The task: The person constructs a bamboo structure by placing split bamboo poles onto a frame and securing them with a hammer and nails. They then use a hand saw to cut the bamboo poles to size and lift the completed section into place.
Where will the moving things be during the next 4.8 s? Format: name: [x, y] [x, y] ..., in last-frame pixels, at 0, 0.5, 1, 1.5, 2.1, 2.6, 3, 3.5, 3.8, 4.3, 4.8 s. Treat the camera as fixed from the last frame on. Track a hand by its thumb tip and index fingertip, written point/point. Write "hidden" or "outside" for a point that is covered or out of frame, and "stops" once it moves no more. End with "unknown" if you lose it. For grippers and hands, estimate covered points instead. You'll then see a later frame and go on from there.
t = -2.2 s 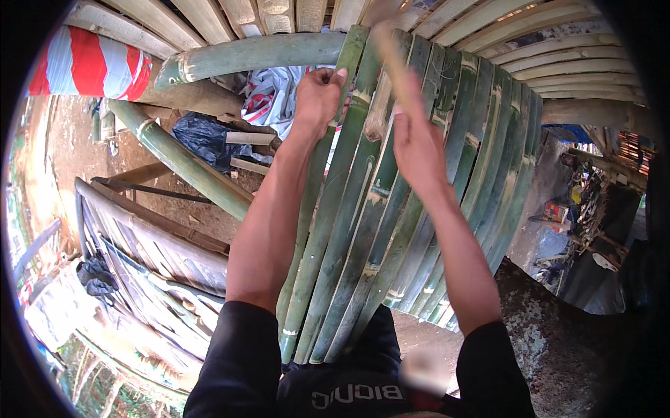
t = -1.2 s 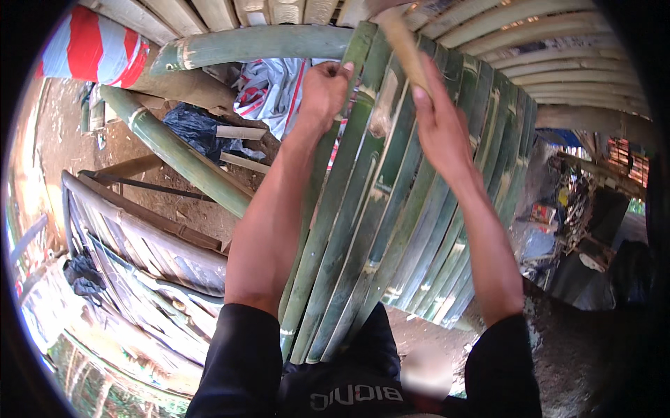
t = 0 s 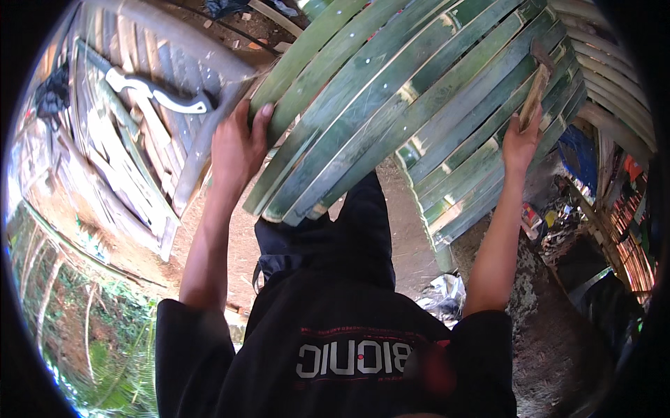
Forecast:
wooden-handled hammer: [535, 89] [334, 133] [109, 172] [115, 192] [115, 192] [115, 192] [115, 192] [115, 192] [115, 192] hidden hidden
hand saw with white and grey handle: [124, 82] [124, 82] [124, 82] [110, 88] [321, 300] [397, 337] [415, 320] [430, 286] [409, 239] [395, 140] [382, 123]
left hand: [268, 110]/[252, 111] [251, 226]/[223, 212] [179, 244]/[172, 237] [108, 291]/[108, 265] outside outside [313, 272]/[303, 260] [320, 276]/[319, 270] [333, 264]/[330, 254] [323, 172]/[339, 167] [315, 171]/[335, 161]
right hand: [515, 112]/[538, 103] [366, 180]/[381, 138] [130, 183]/[121, 156] [156, 99]/[165, 84] [340, 313]/[346, 306] [375, 334]/[375, 327] [386, 319]/[388, 315] [409, 298]/[408, 286] [398, 262]/[388, 253] [381, 174]/[369, 163] [377, 162]/[368, 156]

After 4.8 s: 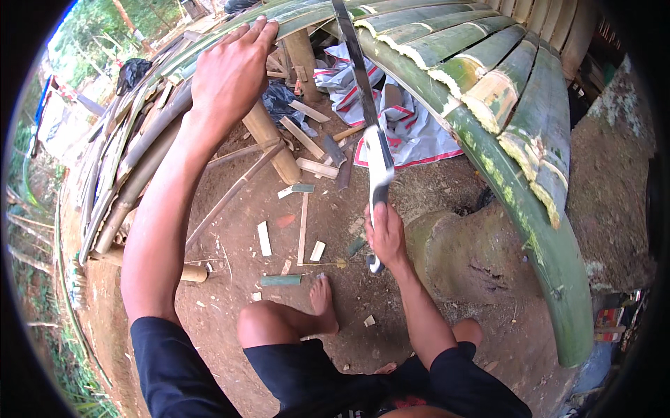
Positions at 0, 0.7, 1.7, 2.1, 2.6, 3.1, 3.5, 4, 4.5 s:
hand saw with white and grey handle: [374, 132] [354, 56] [359, 118] [360, 63] [370, 167] [362, 126] [359, 63] [360, 157] [355, 80]
right hand: [379, 206]/[368, 215] [353, 133]/[347, 141] [344, 185]/[340, 187] [341, 136]/[344, 144] [355, 209]/[352, 205] [346, 186]/[342, 191] [343, 134]/[341, 143] [344, 188]/[339, 194] [342, 142]/[339, 150]

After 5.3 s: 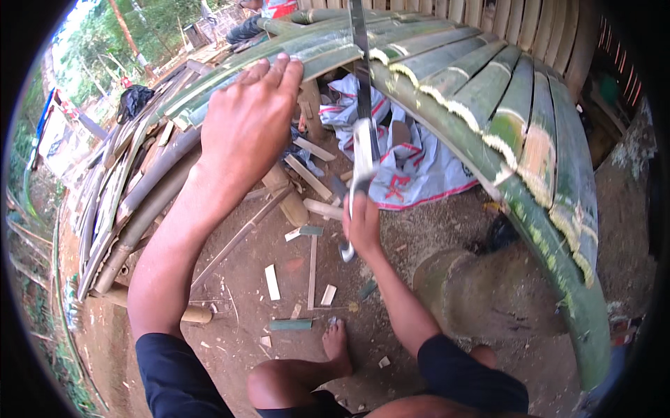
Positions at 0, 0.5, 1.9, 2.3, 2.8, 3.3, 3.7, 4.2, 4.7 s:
hand saw with white and grey handle: [363, 125] [365, 190] [354, 125] [354, 88] [348, 146] [380, 205] [369, 175] [366, 197] [357, 128]
short green bamboo slat piece: [322, 63] [322, 63] [322, 63] [311, 58] [306, 51] [276, 262] [274, 288] stops
left hand: [275, 91]/[284, 65] [270, 91]/[289, 62] [271, 96]/[280, 65] [267, 86]/[284, 58] [270, 73]/[273, 59] [268, 285]/[264, 276] [367, 325]/[362, 287] [371, 286]/[360, 277] [363, 255]/[352, 247]
right hand: [356, 195]/[346, 209] [355, 246]/[347, 255] [339, 198]/[339, 205] [346, 158]/[339, 175] [334, 210]/[337, 215] [380, 270]/[366, 279] [368, 246]/[356, 258] [358, 250]/[349, 262] [351, 203]/[346, 217]

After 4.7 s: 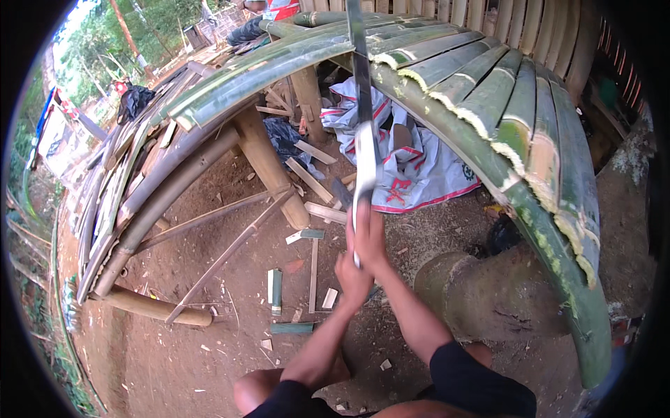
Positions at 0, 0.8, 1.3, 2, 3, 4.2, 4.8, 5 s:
hand saw with white and grey handle: [365, 130] [368, 129] [363, 73] [373, 139] [362, 106] [374, 178] [374, 176] [385, 187]
left hand: [368, 258]/[357, 250] [364, 248]/[355, 238] [359, 217]/[352, 212] [347, 271]/[336, 242] [363, 224]/[347, 200] [284, 182]/[249, 125] [229, 101]/[227, 77] [232, 106]/[227, 80]
right hand: [359, 206]/[353, 220] [359, 202]/[349, 216] [349, 148]/[339, 163] [375, 209]/[364, 219] [352, 182]/[348, 195] [367, 227]/[359, 237] [366, 229]/[358, 237] [382, 239]/[369, 252]

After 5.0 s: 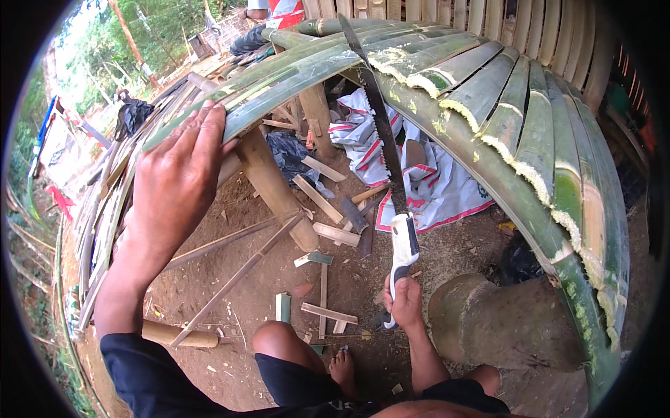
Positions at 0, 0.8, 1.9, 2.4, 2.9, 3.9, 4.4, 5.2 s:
hand saw with white and grey handle: [401, 217] [393, 167] [401, 176] [400, 175] [380, 130] [390, 185] [377, 168] [371, 148]
wide green bamboo slat piece: [270, 98] [270, 98] [270, 98] [259, 84] [266, 78] [134, 92] [276, 285] [276, 285]
left hand: [226, 141]/[218, 109] [219, 133]/[220, 106] [210, 133]/[221, 104] [202, 127]/[210, 103] [208, 121]/[213, 97] [118, 177]/[131, 184] [236, 298]/[217, 281] [207, 127]/[208, 100]
right hand: [398, 274]/[384, 286] [382, 227]/[367, 239] [409, 259]/[393, 276] [409, 264]/[399, 275] [379, 212]/[370, 225] [388, 251]/[380, 262] [377, 238]/[365, 238] [360, 208]/[353, 219]

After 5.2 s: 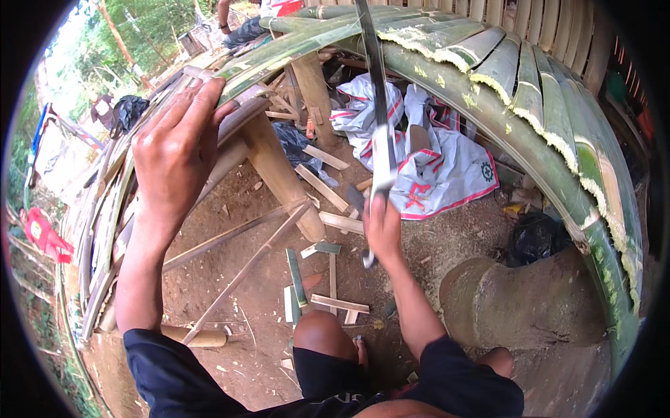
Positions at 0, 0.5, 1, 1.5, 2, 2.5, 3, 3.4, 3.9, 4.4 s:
hand saw with white and grey handle: [383, 131] [379, 85] [377, 74] [399, 196] [394, 230] [393, 106] [388, 181] [406, 198] [400, 144] [381, 140]
long green bamboo slat piece: [277, 61] [277, 61] [277, 61] [277, 61] [277, 61] [277, 61] [277, 61] [293, 92] [335, 246] [335, 246]
left hand: [218, 104]/[221, 74] [225, 99]/[223, 74] [222, 101]/[224, 71] [219, 102]/[216, 75] [216, 98]/[217, 73] [221, 97]/[223, 68] [214, 94]/[215, 74] [212, 144]/[205, 118] [247, 147]/[238, 89] [192, 103]/[190, 101]
right hand: [375, 192]/[366, 204] [377, 168]/[369, 184] [375, 165]/[370, 178] [388, 252]/[382, 259] [391, 277]/[387, 278] [389, 175]/[379, 191] [374, 212]/[370, 209] [399, 246]/[389, 252] [396, 207]/[384, 219] [375, 189]/[367, 201]

